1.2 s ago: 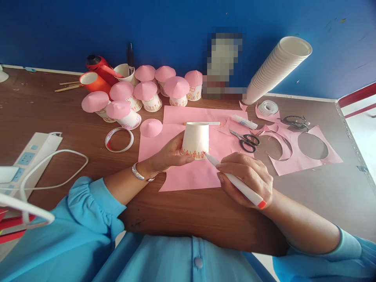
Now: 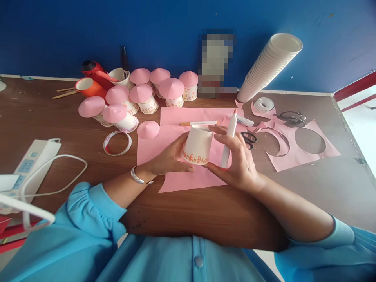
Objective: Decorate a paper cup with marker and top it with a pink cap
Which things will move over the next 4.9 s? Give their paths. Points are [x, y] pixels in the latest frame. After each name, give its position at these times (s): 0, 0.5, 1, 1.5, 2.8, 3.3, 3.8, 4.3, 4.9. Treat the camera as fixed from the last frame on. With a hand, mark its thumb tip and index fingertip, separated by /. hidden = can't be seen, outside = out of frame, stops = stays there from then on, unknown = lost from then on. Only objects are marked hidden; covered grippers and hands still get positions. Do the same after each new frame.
white paper cup with drawn border: [198, 145] [195, 141] [194, 140] stops
white marker with red end: [229, 139] [235, 145] [230, 181] [227, 183] [225, 181] [229, 181] [228, 180] stops
left hand: [198, 172]/[205, 134] [202, 162]/[200, 136] [201, 159]/[200, 136] [202, 160]/[200, 136] [202, 159]/[200, 139] [200, 157]/[200, 138] stops
right hand: [203, 162]/[212, 137] [211, 164]/[217, 140] [219, 172]/[217, 175] [218, 175]/[213, 176] [216, 171]/[214, 176] [221, 172]/[217, 176] [219, 170]/[217, 174] stops

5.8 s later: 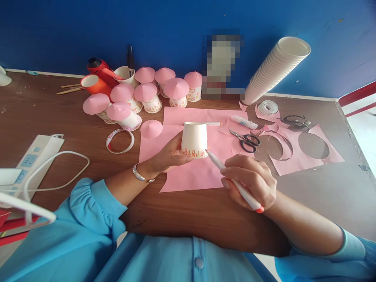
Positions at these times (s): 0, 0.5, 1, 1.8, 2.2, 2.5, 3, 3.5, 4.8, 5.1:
white paper cup with drawn border: [194, 140] [197, 146] [203, 144] [194, 135] [194, 135] [194, 136] [191, 134] [192, 133] [195, 141] [195, 140]
white marker with red end: [235, 182] [232, 142] [233, 139] [237, 164] [229, 175] [227, 175] [232, 169] [242, 157] [238, 144] [238, 143]
left hand: [201, 158]/[203, 136] [195, 167]/[207, 144] [206, 173]/[204, 129] [200, 155]/[199, 132] [199, 154]/[198, 132] [199, 155]/[198, 132] [194, 150]/[200, 133] [194, 150]/[202, 132] [201, 161]/[200, 135] [204, 160]/[200, 136]
right hand: [225, 175]/[220, 173] [204, 169]/[219, 134] [206, 158]/[219, 133] [228, 177]/[218, 154] [221, 173]/[216, 170] [221, 172]/[215, 170] [226, 169]/[220, 160] [227, 159]/[233, 153] [225, 141]/[226, 145] [225, 140]/[226, 145]

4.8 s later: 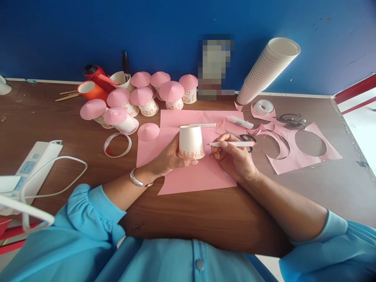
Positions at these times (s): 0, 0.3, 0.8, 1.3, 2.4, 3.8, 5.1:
white paper cup with drawn border: [191, 143] [191, 142] [191, 136] [199, 117] [194, 123] [197, 125] [197, 126]
white marker with red end: [233, 144] [233, 143] [235, 138] [265, 105] [240, 137] [235, 144] [233, 144]
left hand: [197, 163]/[196, 137] [200, 161]/[196, 138] [199, 156]/[197, 130] [209, 134]/[210, 115] [199, 141]/[204, 120] [206, 141]/[210, 118] [206, 143]/[209, 121]
right hand: [220, 142]/[221, 146] [220, 141]/[222, 146] [230, 134]/[226, 136] [274, 84]/[242, 89] [219, 136]/[221, 139] [215, 140]/[214, 139] [214, 140]/[213, 139]

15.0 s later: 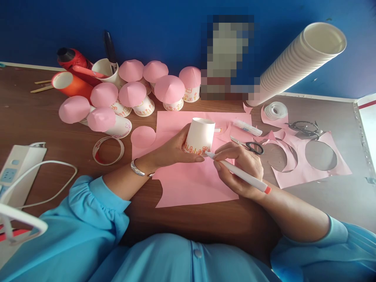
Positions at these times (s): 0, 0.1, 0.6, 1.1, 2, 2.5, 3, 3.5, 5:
white marker with red end: [239, 172] [239, 172] [240, 171] [243, 171] [241, 171] [241, 171] [250, 160] [232, 146] [238, 176]
right hand: [217, 161]/[215, 164] [218, 161]/[216, 163] [218, 159]/[217, 162] [220, 160]/[220, 163] [219, 159]/[217, 162] [219, 158]/[219, 162] [232, 159]/[226, 149] [202, 162]/[218, 129] [218, 163]/[217, 164]

